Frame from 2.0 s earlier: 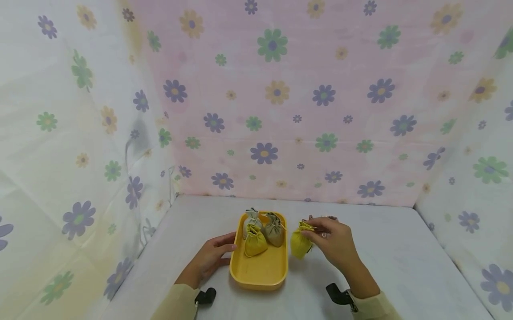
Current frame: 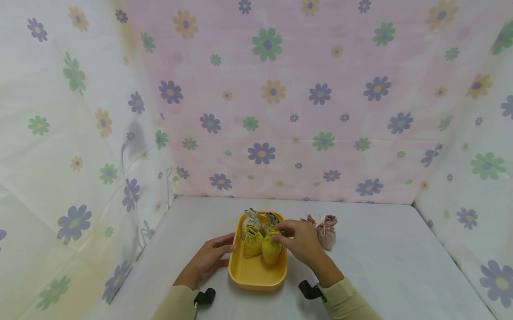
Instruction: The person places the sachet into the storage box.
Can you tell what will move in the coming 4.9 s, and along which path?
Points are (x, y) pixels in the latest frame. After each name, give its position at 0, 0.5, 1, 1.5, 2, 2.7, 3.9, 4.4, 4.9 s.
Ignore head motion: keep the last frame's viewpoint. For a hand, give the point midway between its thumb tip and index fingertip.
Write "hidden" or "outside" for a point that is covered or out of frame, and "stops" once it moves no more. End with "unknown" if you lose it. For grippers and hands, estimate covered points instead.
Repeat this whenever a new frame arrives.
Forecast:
pink drawstring sachet: (308, 220) (308, 220) (308, 220) (308, 220) (308, 220) (304, 233) (305, 235) (302, 232) (299, 229)
right hand: (267, 235) (266, 238) (265, 238) (270, 231) (287, 218) (302, 220) (302, 222) (299, 219) (296, 213)

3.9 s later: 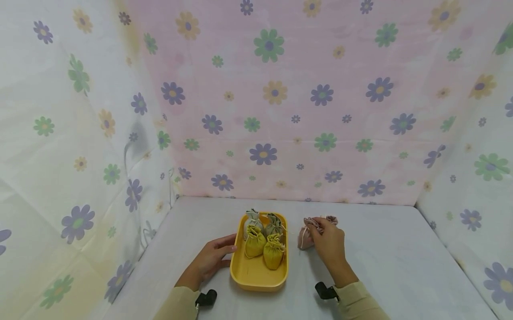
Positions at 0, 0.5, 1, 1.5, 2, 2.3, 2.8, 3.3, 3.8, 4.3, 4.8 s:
pink drawstring sachet: (306, 236) (304, 233) (301, 230) (296, 231) (281, 239) (273, 246) (259, 254) (255, 259) (254, 265) stops
right hand: (304, 223) (301, 220) (298, 214) (293, 214) (278, 221) (269, 227) (254, 236) (248, 243) (245, 250) (244, 253) (251, 245)

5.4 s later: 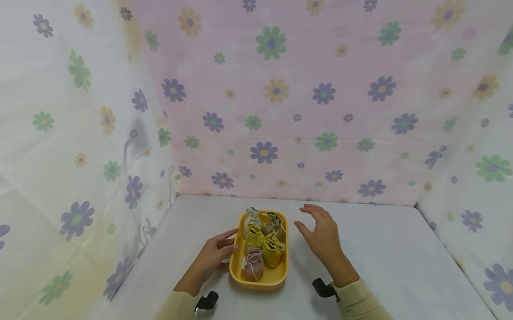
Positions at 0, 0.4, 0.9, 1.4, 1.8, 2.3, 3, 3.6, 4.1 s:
pink drawstring sachet: (325, 229) (325, 229) (323, 228) (318, 234) (317, 244) (316, 246) (287, 261) (271, 267) hidden
right hand: (293, 216) (312, 214) (315, 220) (314, 222) (314, 224) (310, 224) (290, 233) (276, 242) unknown

